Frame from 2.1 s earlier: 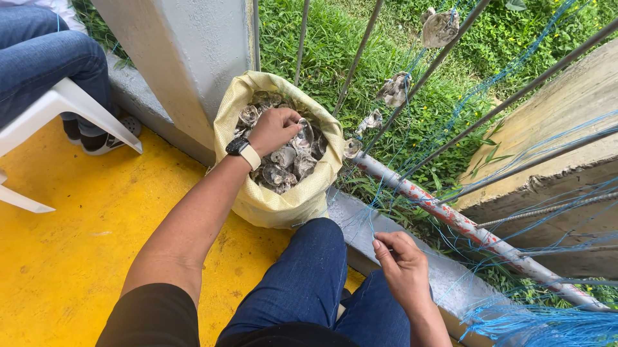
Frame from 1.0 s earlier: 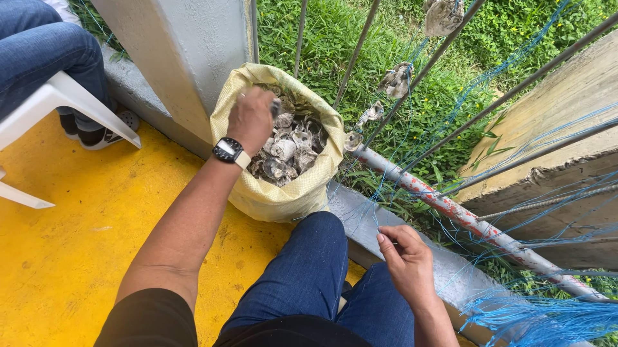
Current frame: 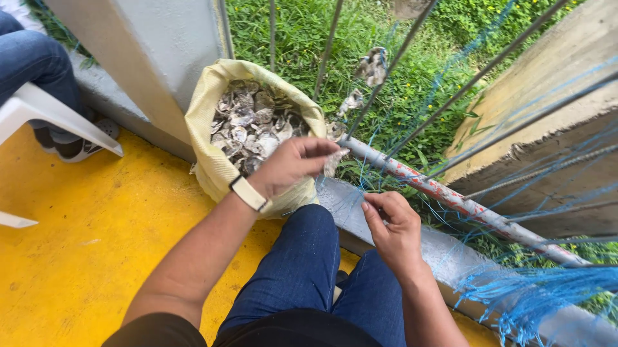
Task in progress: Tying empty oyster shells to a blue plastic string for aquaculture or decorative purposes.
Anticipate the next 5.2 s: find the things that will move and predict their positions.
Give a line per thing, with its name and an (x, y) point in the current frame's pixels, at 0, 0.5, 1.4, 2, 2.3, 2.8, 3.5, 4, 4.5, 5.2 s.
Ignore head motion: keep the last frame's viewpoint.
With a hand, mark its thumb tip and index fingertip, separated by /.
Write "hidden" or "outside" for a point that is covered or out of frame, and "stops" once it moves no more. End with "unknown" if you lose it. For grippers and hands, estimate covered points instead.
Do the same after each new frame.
rough grey oyster shell: (333, 162) (356, 203) (371, 233) hidden hidden hidden (377, 192) (378, 183) (370, 176) (360, 132)
blue plastic string with shells: (363, 181) (377, 194) (376, 187) (365, 205) (366, 207) (362, 208) (378, 170) (383, 178) (362, 207) (357, 197)
left hand: (329, 162)/(339, 151) (347, 204)/(360, 194) (362, 231)/(373, 213) (360, 169)/(366, 160) (360, 163)/(366, 154) (361, 161)/(367, 154) (371, 182)/(370, 174) (372, 178)/(373, 161) (365, 169)/(367, 157) (364, 143)/(363, 142)
right hand: (364, 206)/(366, 197) (373, 217)/(375, 208) (372, 245)/(374, 240) (363, 257)/(372, 243) (363, 257)/(361, 256) (359, 259)/(357, 262) (385, 154)/(382, 151) (393, 188)/(395, 182) (361, 254)/(358, 243) (355, 256)/(355, 249)

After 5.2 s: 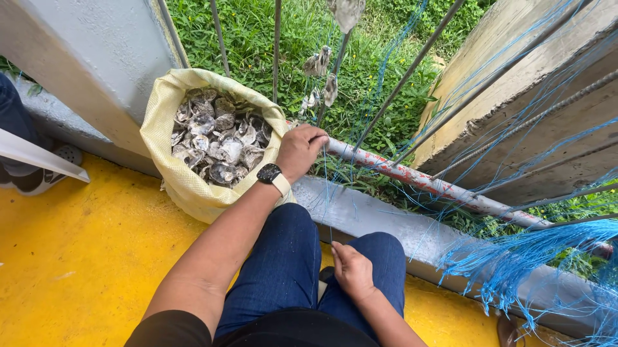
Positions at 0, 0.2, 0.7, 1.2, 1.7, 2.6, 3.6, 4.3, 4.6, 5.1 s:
dark and white oyster shell: hidden hidden hidden hidden hidden (240, 116) (262, 180) (303, 221) (309, 212) (308, 210)
blue plastic string with shells: (327, 193) (338, 188) (327, 162) (332, 169) (329, 177) (335, 173) (307, 162) (313, 177) (308, 176) (317, 226)
left hand: (325, 139)/(324, 137) (317, 125)/(308, 102) (221, 144)/(220, 134) (230, 124)/(238, 125) (236, 120)/(237, 119) (238, 112)/(237, 113) (266, 172)/(271, 167) (309, 208)/(310, 181) (306, 207)/(311, 198) (306, 207)/(310, 197)
right hand: (334, 250)/(333, 244) (338, 226)/(337, 220) (347, 191)/(336, 183) (348, 206)/(341, 196) (344, 209)/(344, 198) (339, 203)/(339, 196) (296, 189)/(294, 181) (307, 208)/(305, 198) (346, 223)/(334, 216) (321, 245)/(322, 242)

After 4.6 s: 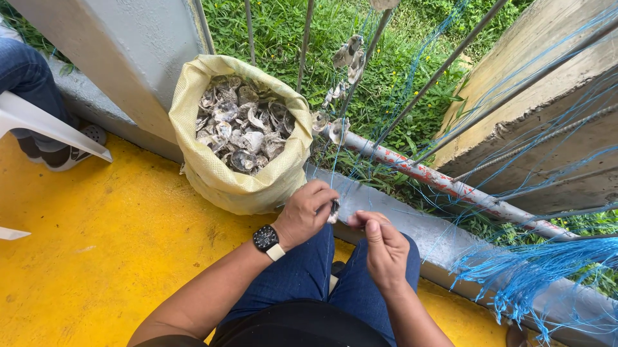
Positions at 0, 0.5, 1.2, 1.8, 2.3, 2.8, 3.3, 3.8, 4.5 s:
dark and white oyster shell: (333, 210) (331, 208) (334, 218) (336, 219) (339, 221) (341, 220) (341, 212) (337, 169) (337, 169)
blue plastic string with shells: (334, 173) (337, 224) (348, 194) (342, 196) (347, 198) (348, 199) (339, 226) (353, 196) (350, 180)
left hand: (329, 204)/(335, 196) (328, 204)/(333, 195) (334, 210)/(336, 203) (335, 211)/(336, 199) (333, 212)/(336, 202) (338, 215)/(343, 202) (343, 201)/(342, 198) (306, 176)/(310, 168) (261, 141)/(259, 143)
right hand: (370, 224)/(357, 216) (339, 243)/(340, 241) (359, 206)/(361, 201) (345, 194)/(341, 195) (350, 209)/(359, 192) (341, 248)/(342, 249) (337, 252)/(338, 251) (360, 216)/(357, 208) (355, 202)/(353, 194)

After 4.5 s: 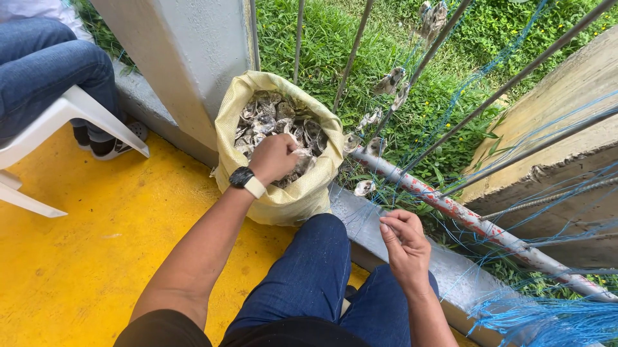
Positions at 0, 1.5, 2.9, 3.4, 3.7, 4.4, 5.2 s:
flat white oyster shell: (301, 154) (367, 217) (377, 234) (376, 245) (376, 247) (376, 252) (381, 228)
blue plastic string with shells: (380, 204) (378, 188) (391, 195) (392, 195) (384, 196) (396, 194) (395, 198)
left hand: (294, 156)/(293, 157) (348, 230)/(347, 224) (377, 231)/(382, 226) (376, 230)/(379, 227) (376, 235)/(381, 229) (380, 231)/(384, 226) (379, 223)/(382, 219)
right hand: (383, 227)/(381, 219) (377, 220)/(373, 215) (388, 230)/(385, 226) (384, 233)/(385, 231) (385, 234)/(384, 235) (389, 235)/(390, 231) (390, 231)/(391, 235)

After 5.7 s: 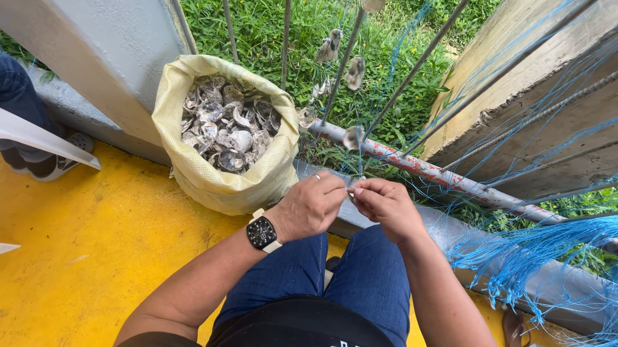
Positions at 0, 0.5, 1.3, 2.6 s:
blue plastic string with shells: (360, 164) (341, 163) (349, 162) (358, 166)

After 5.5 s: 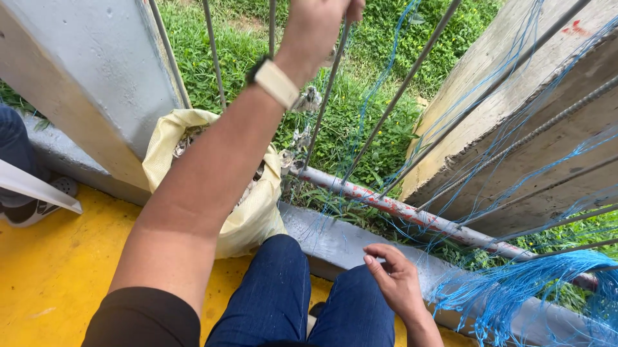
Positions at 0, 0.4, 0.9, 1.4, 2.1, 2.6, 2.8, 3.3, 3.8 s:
round white oyster shell: hidden hidden hidden hidden hidden (288, 198) (295, 209) (293, 221) (296, 230)
bare blue plastic string: hidden (337, 201) (271, 256) (284, 265) (372, 234) (353, 218) (361, 220) (362, 225) (364, 228)
right hand: (368, 260)/(367, 251) (335, 246)/(326, 230) (334, 256)/(333, 252) (297, 273)/(301, 267) (330, 257)/(327, 251) (328, 240)/(327, 240) (330, 244)/(329, 245) (334, 253)/(334, 251) (335, 257)/(334, 254)

